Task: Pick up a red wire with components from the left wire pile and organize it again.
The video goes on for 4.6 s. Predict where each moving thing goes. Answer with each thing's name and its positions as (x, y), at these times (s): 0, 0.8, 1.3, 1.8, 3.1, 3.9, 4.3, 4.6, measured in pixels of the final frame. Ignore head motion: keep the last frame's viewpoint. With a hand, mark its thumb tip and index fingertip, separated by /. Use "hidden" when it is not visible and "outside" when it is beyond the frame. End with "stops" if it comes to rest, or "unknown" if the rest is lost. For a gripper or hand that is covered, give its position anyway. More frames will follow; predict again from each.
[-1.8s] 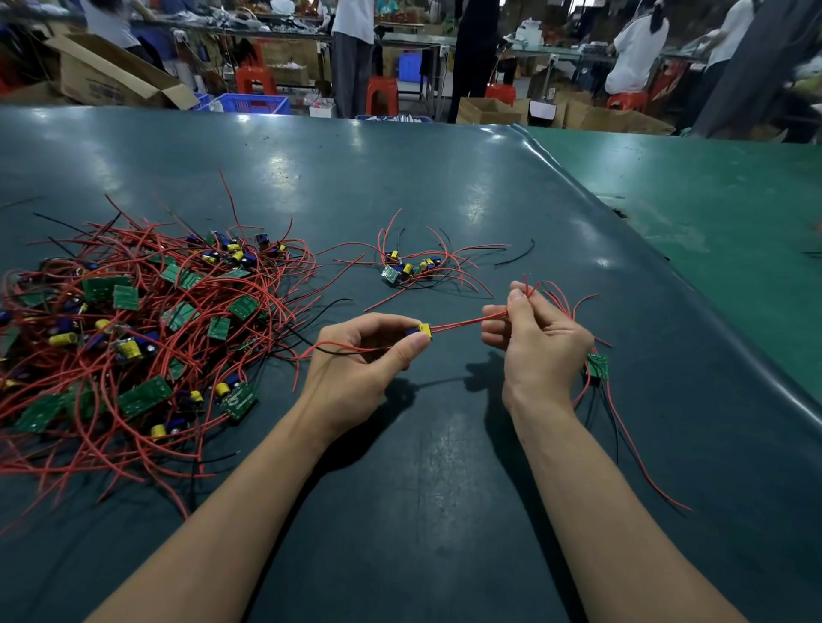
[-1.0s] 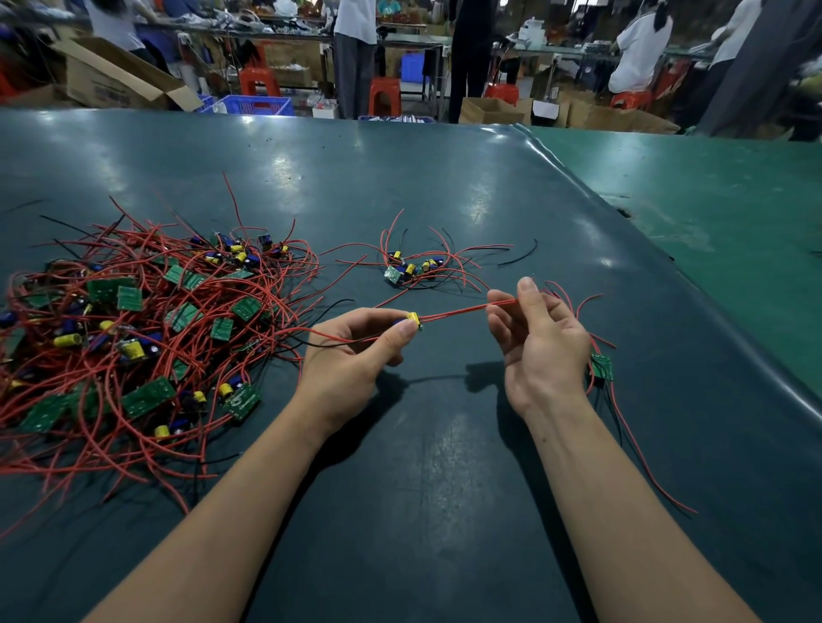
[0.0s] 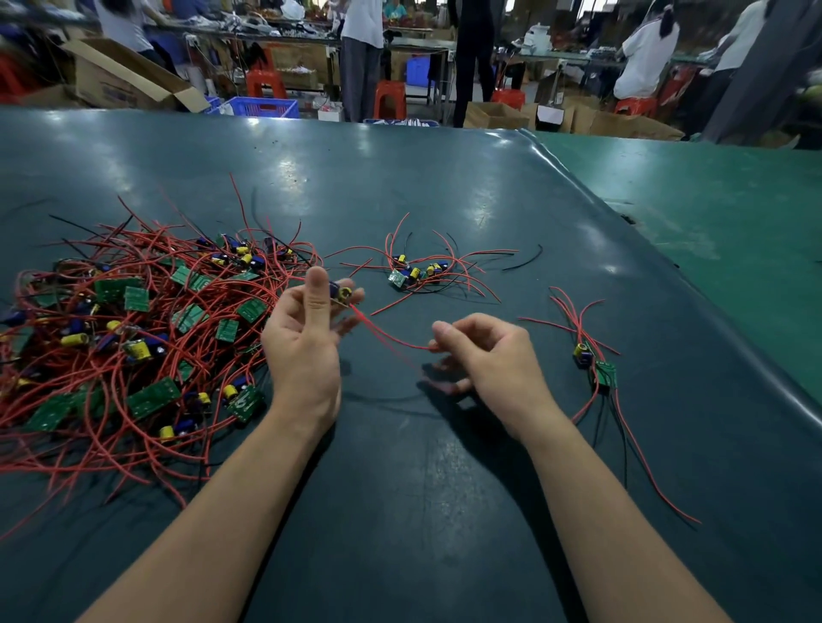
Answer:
green circuit board with red wires: (340, 294) (437, 347) (435, 366) (434, 379) (441, 368) (435, 356) (531, 298) hidden
left hand: (323, 270)/(333, 288) (436, 342)/(435, 346) (446, 360)/(442, 367) (445, 373)/(439, 384) (443, 375)/(435, 378) (421, 376)/(441, 350) (337, 296)/(338, 283) (283, 303)/(281, 282)
right hand: (437, 322)/(443, 337) (432, 317)/(417, 326) (472, 308)/(449, 323) (468, 304)/(462, 301) (490, 300)/(474, 312) (431, 345)/(440, 380) (535, 288)/(510, 321) (557, 326)/(545, 332)

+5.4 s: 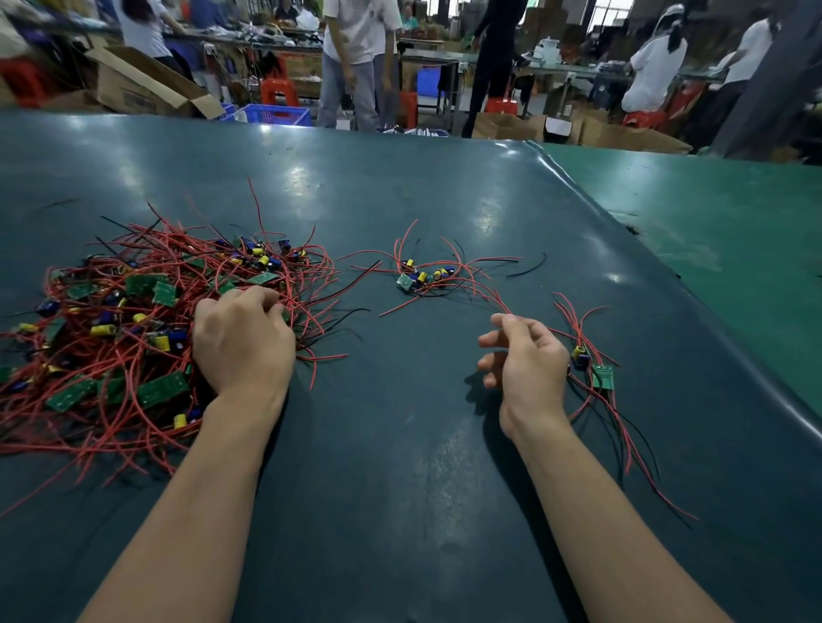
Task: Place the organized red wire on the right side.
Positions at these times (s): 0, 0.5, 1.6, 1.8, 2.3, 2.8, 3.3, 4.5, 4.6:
green circuit board with red wires: hidden hidden hidden (271, 268) (424, 324) (432, 327) (425, 320) (435, 333) (434, 332)
left hand: (269, 304)/(265, 293) (289, 304)/(262, 267) (260, 289)/(255, 276) (274, 274)/(266, 265) (409, 335)/(428, 311) (435, 326)/(427, 325) (426, 336)/(417, 314) (437, 351)/(424, 338) (437, 352)/(424, 337)
right hand: (505, 321)/(491, 321) (494, 322)/(482, 325) (482, 323)/(472, 327) (482, 325)/(471, 327) (444, 316)/(425, 318) (438, 327)/(445, 325) (451, 317)/(441, 317) (512, 312)/(517, 300) (524, 310)/(517, 306)

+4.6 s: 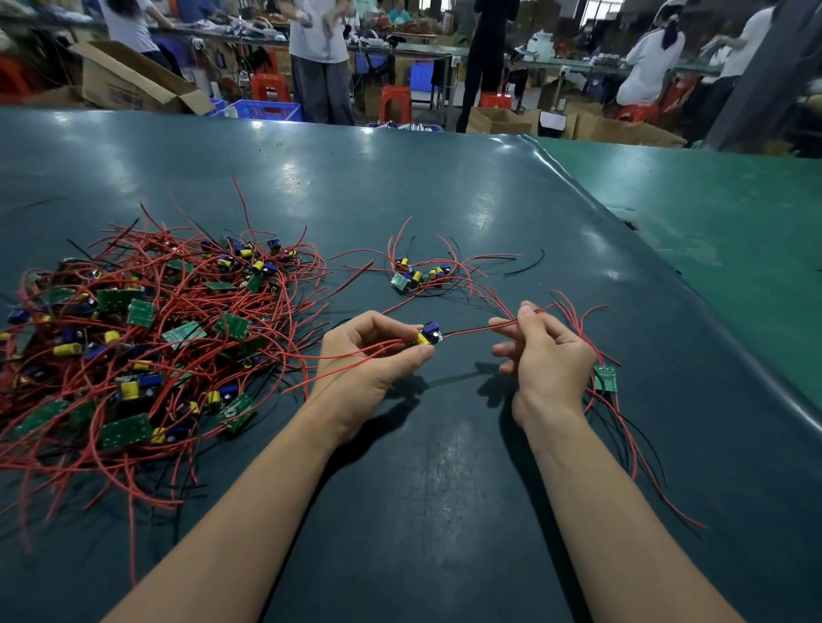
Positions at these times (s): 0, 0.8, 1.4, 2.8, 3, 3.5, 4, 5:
green circuit board with red wires: (429, 334) (406, 307) (427, 370) (417, 391) (414, 395) (421, 372) (415, 371) (593, 350)
left hand: (432, 356)/(418, 340) (405, 322)/(383, 295) (441, 328)/(455, 372) (439, 370)/(434, 387) (438, 374)/(433, 390) (434, 342)/(442, 362) (434, 336)/(419, 337) (353, 294)/(374, 314)
right hand: (522, 310)/(514, 306) (536, 321)/(531, 306) (422, 336)/(408, 364) (479, 307)/(475, 306) (479, 308)/(479, 296) (515, 288)/(500, 307) (413, 358)/(428, 385) (523, 330)/(518, 323)

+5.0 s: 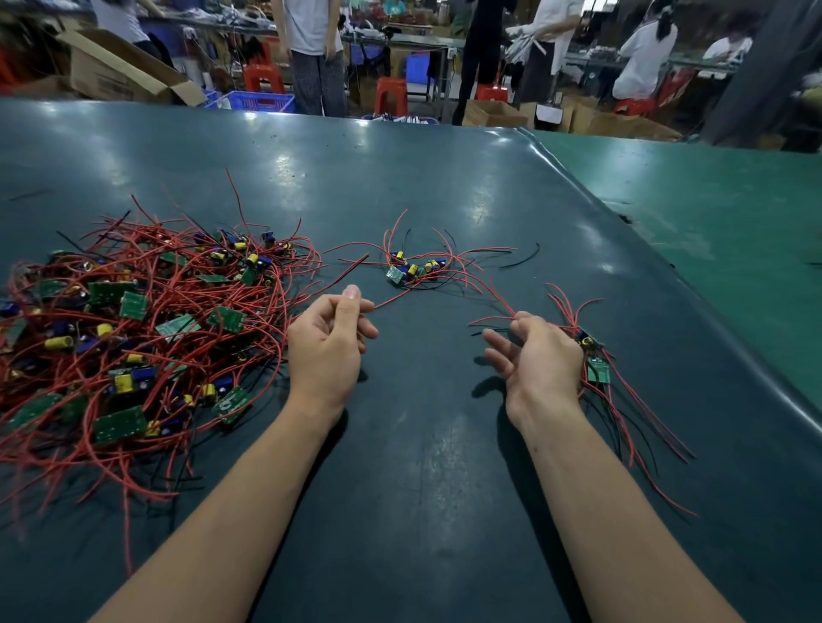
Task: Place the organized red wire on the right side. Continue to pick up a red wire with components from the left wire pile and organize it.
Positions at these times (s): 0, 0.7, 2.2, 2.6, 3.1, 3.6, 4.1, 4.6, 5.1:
green circuit board with red wires: hidden hidden (441, 322) (480, 297) (441, 310) (432, 318) (418, 319) (397, 307) (341, 293)
left hand: (349, 287)/(370, 307) (280, 317)/(257, 292) (399, 334)/(387, 333) (311, 288)/(301, 301) (432, 316)/(431, 334) (429, 325)/(423, 314) (420, 328)/(416, 313) (395, 315)/(396, 299) (333, 268)/(341, 279)
right hand: (519, 323)/(514, 316) (460, 326)/(450, 336) (465, 304)/(462, 306) (506, 295)/(509, 286) (469, 301)/(465, 292) (444, 308)/(440, 305) (459, 302)/(447, 310) (539, 293)/(516, 307) (446, 309)/(441, 320)

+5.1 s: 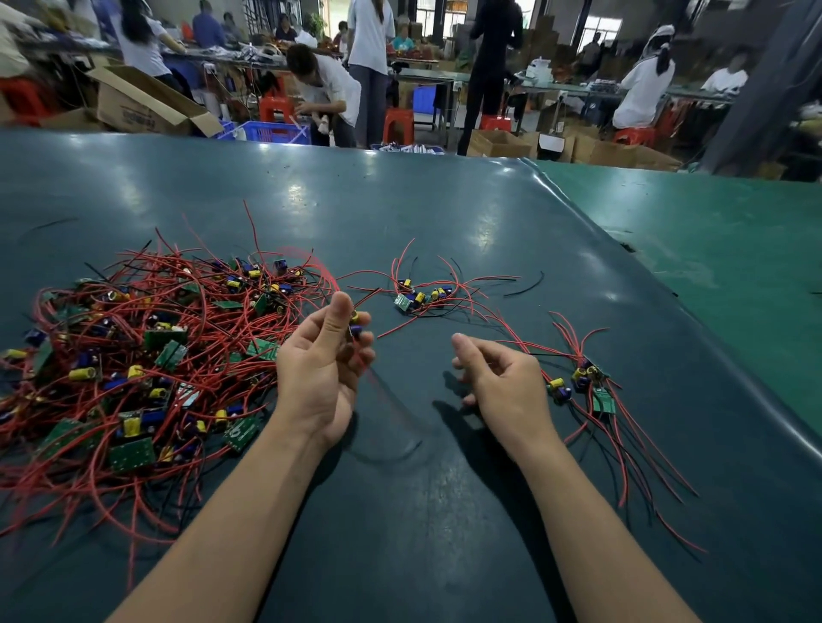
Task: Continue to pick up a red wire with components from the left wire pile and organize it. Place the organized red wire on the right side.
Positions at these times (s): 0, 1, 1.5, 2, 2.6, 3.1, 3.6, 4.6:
green circuit board with red wires: (353, 324) (443, 415) (422, 376) (522, 318) hidden hidden (570, 370) (570, 370)
green circuit board with red wires: hidden hidden hidden hidden hidden hidden (289, 317) (446, 356)
left hand: (346, 299)/(353, 309) (457, 397)/(433, 408) (422, 354)/(441, 355) (384, 328)/(387, 343) (309, 336)/(285, 311) (285, 347)/(284, 325) (297, 315)/(284, 298) (429, 347)/(440, 364)
right hand: (454, 338)/(448, 349) (505, 325)/(500, 334) (421, 362)/(422, 401) (522, 312)/(502, 338) (525, 334)/(500, 340) (512, 332)/(488, 345) (507, 331)/(482, 346) (477, 332)/(466, 328)

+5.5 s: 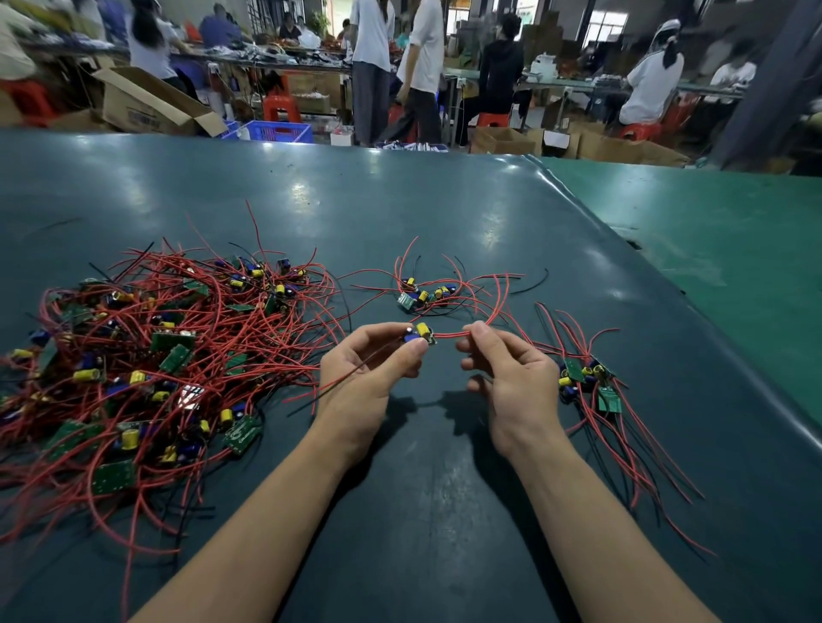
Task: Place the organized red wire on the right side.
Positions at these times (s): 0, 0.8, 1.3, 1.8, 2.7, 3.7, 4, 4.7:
green circuit board with red wires: (419, 334) (436, 359) (442, 364) (439, 360) (416, 338) (441, 385) (437, 398) (429, 405)
left hand: (425, 348)/(414, 331) (441, 371)/(428, 365) (450, 379)/(433, 369) (445, 374)/(432, 366) (426, 353)/(412, 339) (450, 369)/(459, 387) (449, 371)/(455, 405) (450, 388)/(439, 426)
right hand: (471, 326)/(463, 333) (498, 321)/(511, 328) (516, 326)/(514, 314) (534, 327)/(532, 319) (538, 314)/(540, 327) (442, 350)/(434, 348) (445, 351)/(427, 359) (484, 331)/(478, 315)

